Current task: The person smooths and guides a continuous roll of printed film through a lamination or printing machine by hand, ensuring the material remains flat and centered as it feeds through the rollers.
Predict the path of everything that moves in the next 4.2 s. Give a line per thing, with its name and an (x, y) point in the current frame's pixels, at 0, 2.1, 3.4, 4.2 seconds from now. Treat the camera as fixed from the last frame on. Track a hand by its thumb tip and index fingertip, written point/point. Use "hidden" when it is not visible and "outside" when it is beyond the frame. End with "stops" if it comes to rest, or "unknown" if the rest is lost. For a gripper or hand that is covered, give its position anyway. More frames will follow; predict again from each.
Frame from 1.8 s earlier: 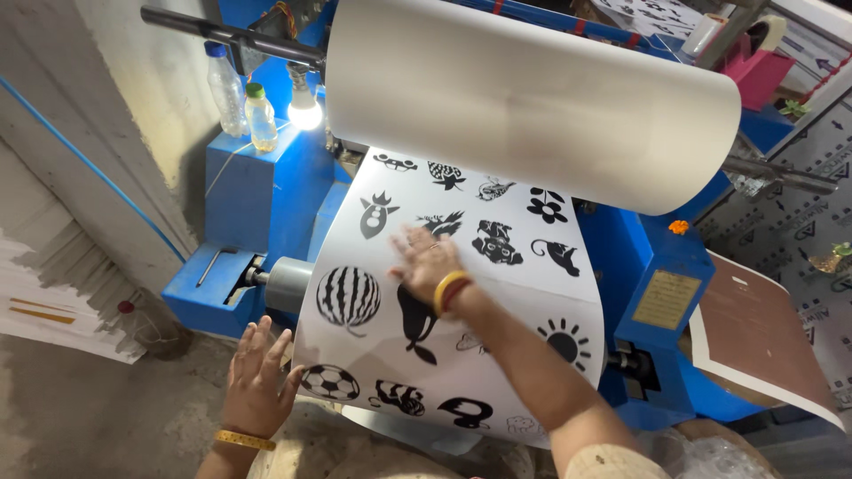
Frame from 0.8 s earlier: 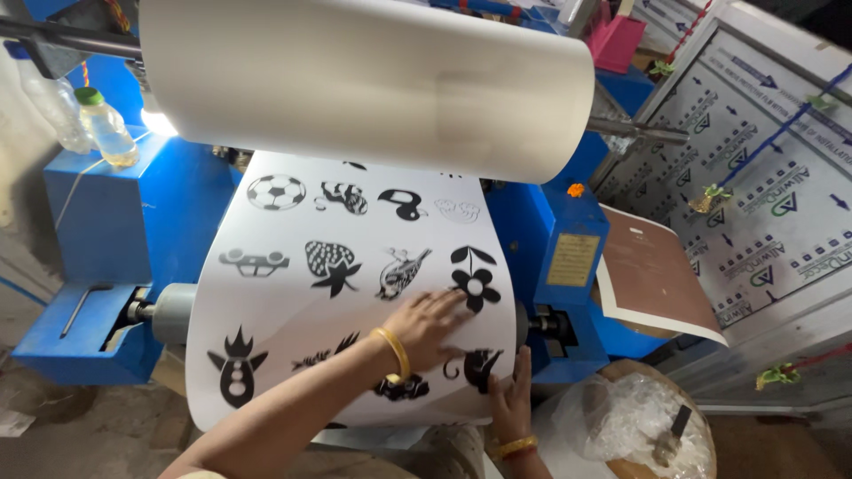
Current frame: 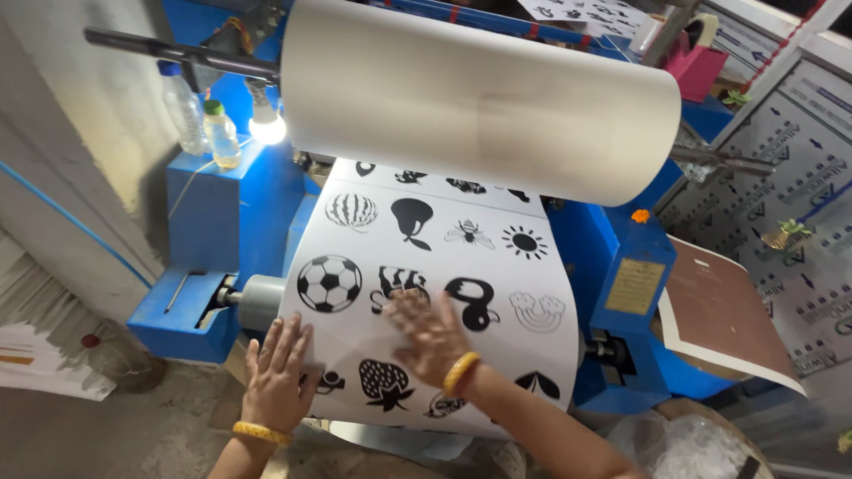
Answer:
continuous laminated sheet printed with black-and-white pictures: (433, 293) (446, 318) (438, 302) (434, 306)
left hand: (320, 369)/(307, 328) (474, 432)/(473, 387) (335, 342)/(315, 300) (348, 383)/(348, 360)

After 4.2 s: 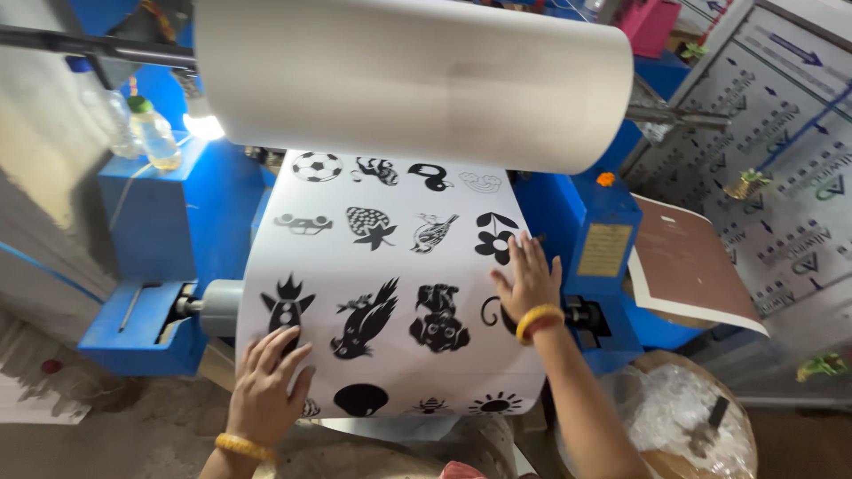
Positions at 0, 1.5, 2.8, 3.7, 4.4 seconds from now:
left hand: (310, 369)/(307, 347) (301, 366)/(284, 327) (477, 283)/(471, 251) (309, 358)/(289, 311) (307, 404)/(297, 368)
right hand: (493, 270)/(514, 237) (347, 324)/(341, 280) (466, 402)/(485, 357) (420, 245)/(430, 222) (471, 230)/(484, 213)

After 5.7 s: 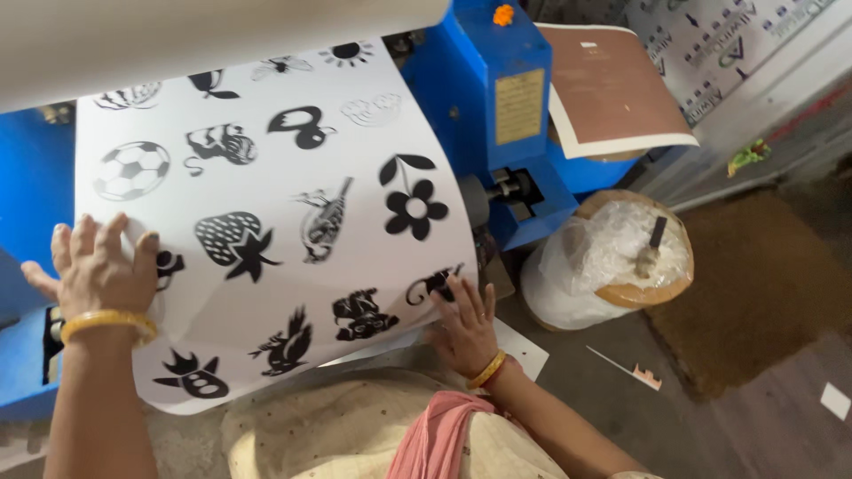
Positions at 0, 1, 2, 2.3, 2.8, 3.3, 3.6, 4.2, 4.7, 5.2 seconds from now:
continuous laminated sheet printed with black-and-white pictures: (273, 220) (305, 228) (288, 231) (265, 239) (282, 220) (287, 229) (287, 224) (289, 227) (298, 224) (290, 223)
left hand: (155, 240)/(122, 217) (206, 398)/(166, 385) (392, 234)/(376, 192) (219, 219)/(189, 190) (189, 307)/(137, 275) (209, 342)/(165, 332) (331, 300)/(312, 265) (213, 198)/(184, 182) (178, 235)/(132, 223) (182, 265)/(129, 249)
right hand: (427, 331)/(435, 291) (266, 188)/(267, 152) (411, 280)/(417, 234) (414, 305)/(418, 262) (361, 277)/(359, 227) (362, 340)/(343, 302) (369, 350)/(350, 318) (434, 265)/(443, 225) (437, 203)/(456, 165) (442, 228)/(464, 188)

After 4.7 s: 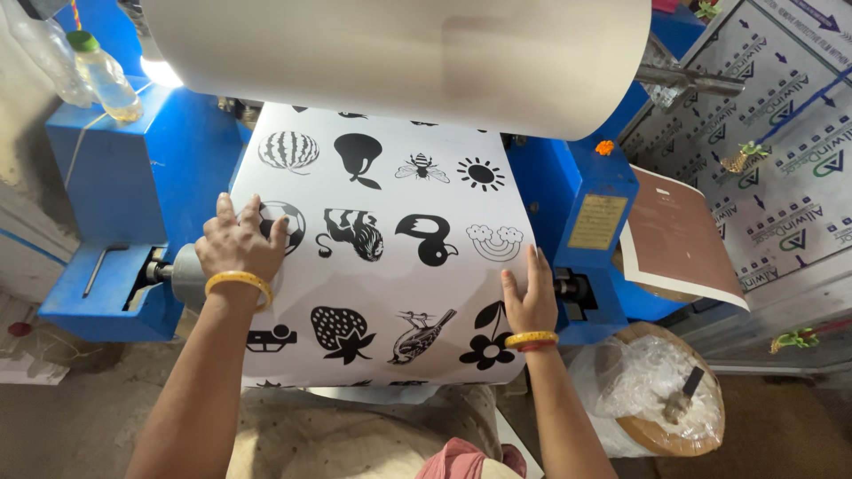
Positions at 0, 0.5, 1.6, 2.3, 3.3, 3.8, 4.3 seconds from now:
left hand: (283, 219)/(250, 196) (276, 245)/(241, 216) (402, 220)/(387, 190) (396, 260)/(384, 219) (395, 323)/(381, 271) (390, 349)/(378, 299) (380, 373)/(377, 325)
right hand: (504, 271)/(532, 245) (504, 295)/(535, 267) (494, 352)/(528, 325) (434, 288)/(455, 248) (420, 318)/(444, 272) (417, 342)/(439, 299) (417, 361)/(438, 324)

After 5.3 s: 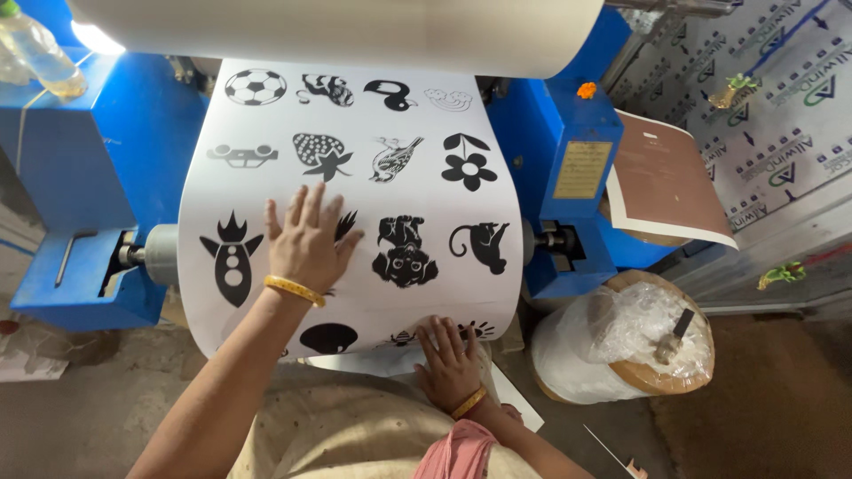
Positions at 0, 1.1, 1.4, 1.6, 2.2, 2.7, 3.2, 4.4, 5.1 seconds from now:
continuous laminated sheet printed with black-and-white pictures: (351, 210) (349, 212) (350, 211) (349, 210) (347, 214) (349, 222) (356, 228) (353, 208) (354, 209)
left hand: (358, 235)/(338, 199) (355, 287)/(333, 240) (355, 305)/(334, 258) (354, 316)/(334, 268) (354, 329)/(336, 292) (361, 258)/(345, 220) (354, 270)/(336, 225) (352, 329)/(338, 285) (345, 363)/(339, 319)
right hand: (418, 365)/(421, 328) (414, 275)/(433, 232) (416, 290)/(434, 248) (416, 299)/(433, 257) (418, 330)/(432, 291) (424, 356)/(431, 321) (428, 347)/(433, 311) (429, 303)/(444, 265) (422, 314)/(435, 273)

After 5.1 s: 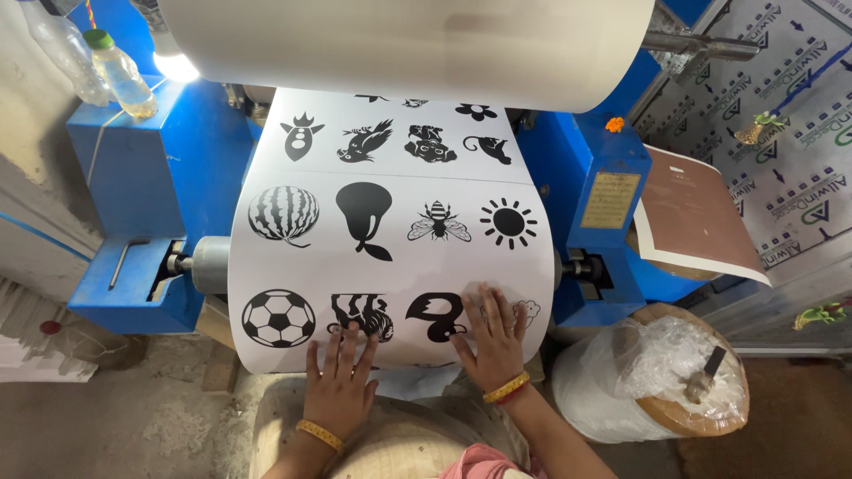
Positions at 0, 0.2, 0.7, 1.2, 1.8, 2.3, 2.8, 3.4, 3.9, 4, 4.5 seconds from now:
left hand: (374, 381)/(372, 336) (371, 387)/(370, 344) (377, 342)/(366, 303) (376, 300)/(361, 255) (365, 361)/(361, 325) (369, 343)/(362, 310) (368, 340)/(361, 306) (365, 339)/(358, 304) (368, 318)/(355, 278) (369, 307)/(354, 264) (375, 307)/(355, 258)
right hand: (454, 335)/(468, 295) (451, 326)/(467, 286) (451, 355)/(461, 317) (454, 389)/(457, 349) (453, 328)/(464, 288) (456, 331)/(467, 291) (457, 333)/(465, 295) (458, 330)/(467, 290) (460, 318)/(471, 279) (461, 310)/(474, 272) (455, 327)/(472, 284)

